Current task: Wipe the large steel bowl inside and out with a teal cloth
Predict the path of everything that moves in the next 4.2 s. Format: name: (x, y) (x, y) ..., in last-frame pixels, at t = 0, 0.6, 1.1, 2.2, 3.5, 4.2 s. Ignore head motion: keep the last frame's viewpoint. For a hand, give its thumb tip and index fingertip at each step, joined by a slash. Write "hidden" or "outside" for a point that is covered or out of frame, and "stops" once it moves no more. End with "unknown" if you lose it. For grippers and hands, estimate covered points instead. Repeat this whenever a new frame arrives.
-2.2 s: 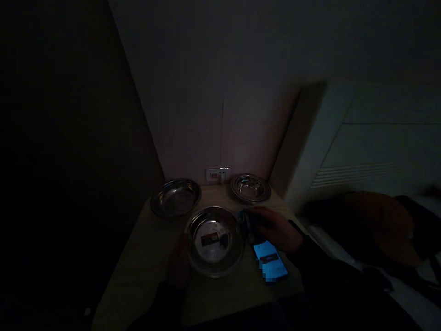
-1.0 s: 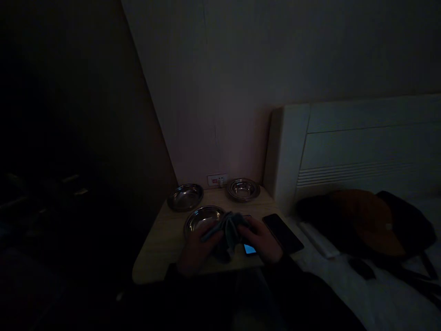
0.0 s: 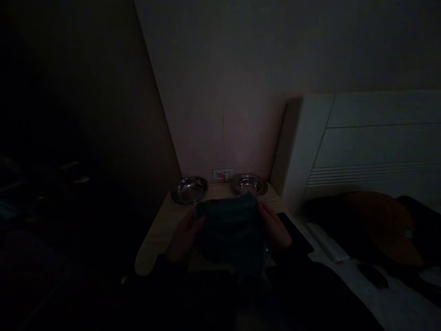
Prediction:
large steel bowl: (214, 218) (214, 218) (214, 218) (201, 201) (203, 172) (205, 179)
teal cloth: (232, 232) (241, 221) (250, 226) (219, 212) (217, 183) (216, 186)
left hand: (208, 215)/(207, 211) (221, 215)/(220, 212) (226, 206)/(222, 202) (196, 214)/(201, 213) (200, 187)/(203, 193) (203, 198)/(208, 198)
right hand: (258, 202)/(248, 203) (259, 216)/(256, 204) (267, 209)/(268, 210) (225, 202)/(225, 201) (212, 201)/(210, 187) (213, 205)/(208, 191)

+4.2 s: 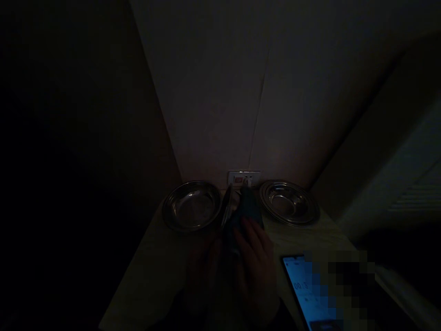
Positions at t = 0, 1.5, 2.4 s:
large steel bowl: (234, 213) (231, 221) (219, 219)
left hand: (221, 236)/(227, 230) (212, 238)/(220, 237) (201, 240)/(201, 234)
right hand: (240, 254)/(233, 228) (239, 259)/(240, 232) (241, 241)/(238, 220)

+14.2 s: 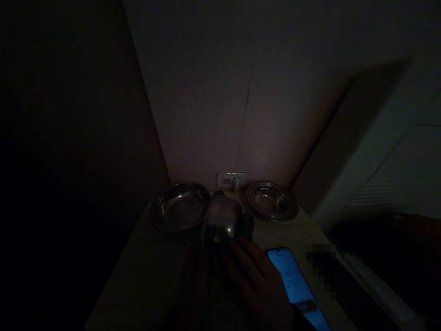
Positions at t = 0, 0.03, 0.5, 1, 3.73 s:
large steel bowl: (222, 226) (222, 226) (223, 227) (223, 224) (233, 229)
teal cloth: (243, 232) (242, 232) (240, 236) (227, 248) (228, 240)
left hand: (204, 262)/(206, 249) (204, 261)/(206, 250) (206, 252)/(205, 245) (209, 251)/(208, 244) (213, 266)/(221, 252)
right hand: (237, 274)/(221, 256) (238, 272)/(222, 253) (241, 266)/(229, 247) (240, 251)/(230, 229) (235, 248)/(225, 227)

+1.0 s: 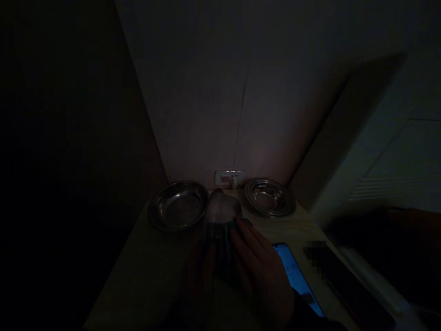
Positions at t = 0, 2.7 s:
large steel bowl: (222, 222) (232, 228)
left hand: (208, 250)/(207, 243) (212, 265)/(220, 251)

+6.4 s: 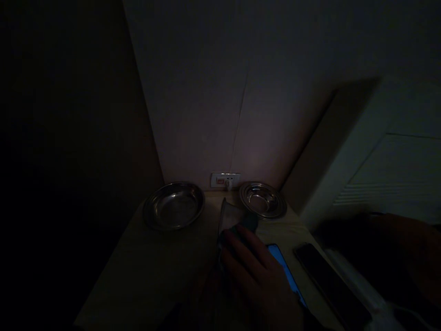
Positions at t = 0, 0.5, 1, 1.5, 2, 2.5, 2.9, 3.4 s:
large steel bowl: hidden hidden (212, 239) (213, 237) (216, 238) (220, 239) (220, 244) (226, 242)
teal cloth: (238, 234) (224, 249) (230, 249) (225, 249) (231, 250) (234, 254) (235, 274) (236, 275)
right hand: (230, 265)/(217, 245) (230, 252)/(217, 232) (224, 289)/(210, 267) (232, 251)/(224, 225) (239, 236)/(229, 216) (242, 245)/(235, 220) (245, 287)/(241, 255) (248, 286)/(245, 256)

